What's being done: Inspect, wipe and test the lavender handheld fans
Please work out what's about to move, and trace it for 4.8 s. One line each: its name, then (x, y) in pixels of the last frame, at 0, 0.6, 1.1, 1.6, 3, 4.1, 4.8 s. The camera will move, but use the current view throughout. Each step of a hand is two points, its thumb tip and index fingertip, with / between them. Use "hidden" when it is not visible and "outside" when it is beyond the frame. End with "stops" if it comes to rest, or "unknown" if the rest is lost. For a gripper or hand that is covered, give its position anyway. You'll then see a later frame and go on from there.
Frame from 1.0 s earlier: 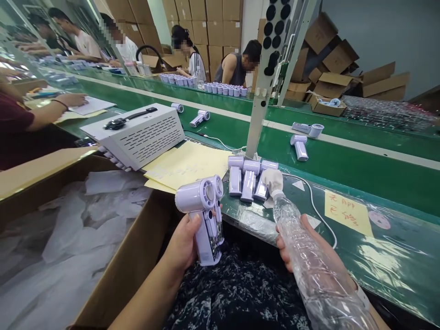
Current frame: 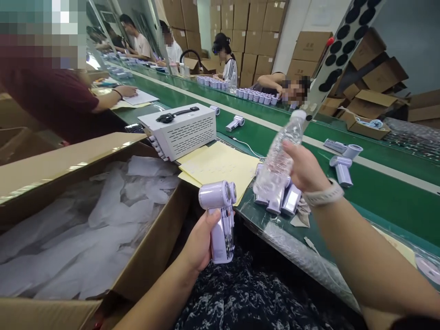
clear plastic bottle: (278, 160) (252, 139) stops
small off-white wiping cloth: (301, 214) (301, 214) (310, 234) (319, 264) (313, 215) stops
white charging cable: (355, 241) (355, 241) (355, 241) (355, 241) (355, 241) (382, 261) (372, 253)
lavender handheld fan: (217, 218) (231, 218) (287, 241) (292, 256) (250, 225) (305, 214) (290, 216)
lavender handheld fan: (231, 213) (244, 212) hidden hidden (273, 220) (330, 210) (315, 211)
lavender handheld fan: (342, 170) (342, 170) (342, 170) (342, 170) hidden (345, 198) (345, 198)
left hand: (223, 207)/(228, 207) (247, 216)/(240, 207) (310, 247)/(298, 226) (312, 275)/(307, 243) (231, 216)/(261, 229) (290, 201)/(307, 216) (274, 199)/(294, 219)
right hand: (281, 140)/(276, 145) (314, 186)/(321, 195) (316, 224)/(312, 224) (303, 243)/(290, 206) unknown

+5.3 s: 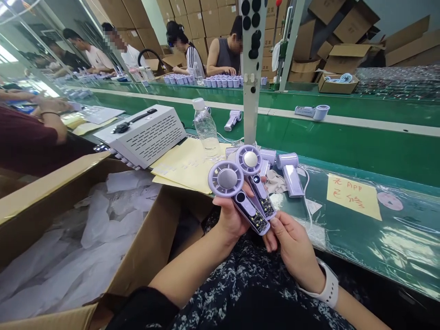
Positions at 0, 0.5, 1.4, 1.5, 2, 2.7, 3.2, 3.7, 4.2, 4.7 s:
white charging cable: (307, 202) (326, 208) stops
lavender handheld fan: (238, 194) (264, 224) (246, 199) (246, 200) (242, 197) (246, 202) (248, 205) (259, 214) (252, 211) (247, 210)
lavender handheld fan: (256, 180) (284, 188) (286, 200) (287, 201) (289, 203) (288, 204) (291, 205) (297, 219) (291, 215) (396, 210)
left hand: (216, 197)/(251, 198) (247, 217)/(248, 190) (259, 218)/(256, 196) (258, 219)/(256, 197) (253, 209)/(252, 196) (256, 214)/(256, 203) (251, 200)/(247, 199) (253, 210)/(254, 199) (243, 192)/(265, 209) (242, 189)/(261, 205)
right hand: (269, 214)/(268, 233) (274, 217)/(270, 198) (280, 213)/(278, 198) (281, 213)/(278, 199) (286, 211)/(278, 204) (286, 208)/(278, 203) (298, 198)/(279, 205) (307, 206)/(287, 205) (292, 218)/(282, 209) (325, 219)/(336, 204)

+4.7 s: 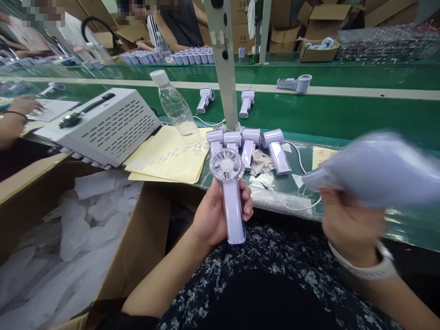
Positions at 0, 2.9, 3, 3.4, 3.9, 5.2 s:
lavender handheld fan: (230, 194) hidden (170, 207) (271, 191) (438, 156) outside
lavender handheld fan: (375, 172) hidden (338, 208) (289, 184) outside outside
lavender handheld fan: (276, 149) (276, 149) (276, 149) (276, 149) (274, 150) (233, 164)
lavender handheld fan: (246, 102) (246, 102) (246, 102) (246, 102) (246, 102) (258, 157)
left hand: (222, 173)/(245, 187) (110, 193)/(122, 140) (127, 200)/(116, 143) (270, 212)/(262, 171) (291, 175)/(287, 161) (218, 156)/(240, 163)

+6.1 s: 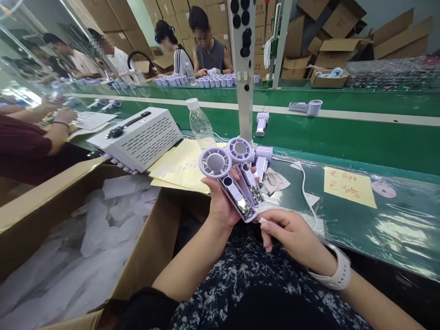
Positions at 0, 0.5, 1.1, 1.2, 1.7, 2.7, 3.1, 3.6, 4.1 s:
white charging cable: (307, 200) (300, 203) (297, 202) (297, 202) (298, 202) (329, 196) stops
lavender handheld fan: (227, 182) (227, 185) (232, 187) (228, 188) (233, 196) (237, 188) (250, 190) stops
lavender handheld fan: (245, 169) (240, 173) (244, 176) (241, 176) (245, 177) (295, 187) (290, 191) (292, 192) (286, 195)
left hand: (203, 173)/(237, 182) (205, 176)/(237, 186) (211, 184)/(241, 188) (205, 179)/(236, 187) (209, 199)/(245, 196) (253, 203)/(251, 181) (264, 209)/(259, 189) (262, 208)/(257, 189) (260, 201)/(255, 194)
right hand: (258, 223)/(255, 232) (252, 223)/(255, 237) (255, 220)/(253, 235) (254, 226)/(254, 240) (263, 212)/(265, 231) (289, 203)/(280, 193) (281, 207)/(277, 189) (284, 207)/(279, 194) (282, 201)/(277, 198)

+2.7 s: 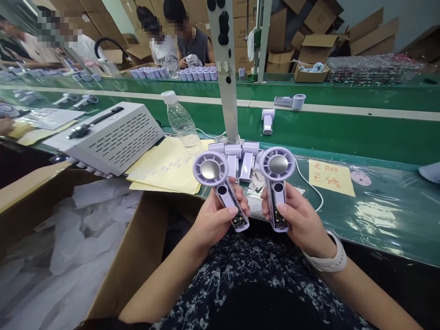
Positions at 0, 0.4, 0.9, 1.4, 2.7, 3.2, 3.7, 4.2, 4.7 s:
lavender handheld fan: (221, 189) (235, 190) (234, 192) (238, 192) (243, 199) (250, 202) (244, 203) (254, 205) (256, 204)
lavender handheld fan: (278, 187) (271, 191) (275, 191) (273, 193) (276, 202) (278, 198) (286, 204) (290, 203) (285, 204)
left hand: (238, 203)/(237, 180) (250, 209)/(245, 187) (248, 208)/(243, 188) (246, 200)/(242, 193) (235, 191)/(238, 192) (245, 201)/(245, 188) (242, 197)/(254, 201) (250, 217)/(254, 191) (254, 208)/(256, 192)
right hand: (275, 200)/(266, 190) (268, 204)/(264, 186) (271, 204)/(266, 192) (269, 198)/(264, 195) (284, 189)/(269, 191) (284, 189)/(273, 194) (297, 192)/(280, 198) (293, 188)/(284, 174) (285, 192)/(277, 186)

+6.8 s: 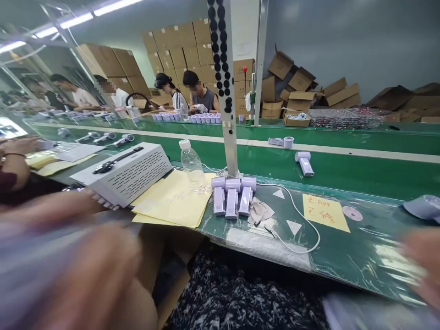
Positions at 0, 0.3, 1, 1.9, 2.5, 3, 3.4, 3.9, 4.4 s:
white charging cable: (308, 223) (308, 223) (308, 223) (308, 223) (308, 223) (308, 223) (286, 225) (281, 231) (276, 232)
lavender handheld fan: hidden hidden (277, 245) outside outside outside hidden hidden hidden
lavender handheld fan: hidden (371, 261) (286, 228) outside outside hidden hidden hidden hidden
lavender handheld fan: (246, 195) (246, 195) (246, 195) (246, 195) (263, 184) (236, 212) (184, 233) (207, 233) (205, 230)
lavender handheld fan: (304, 163) (304, 163) (304, 163) (319, 161) (301, 158) (241, 210) (216, 210) (231, 206) (226, 210)

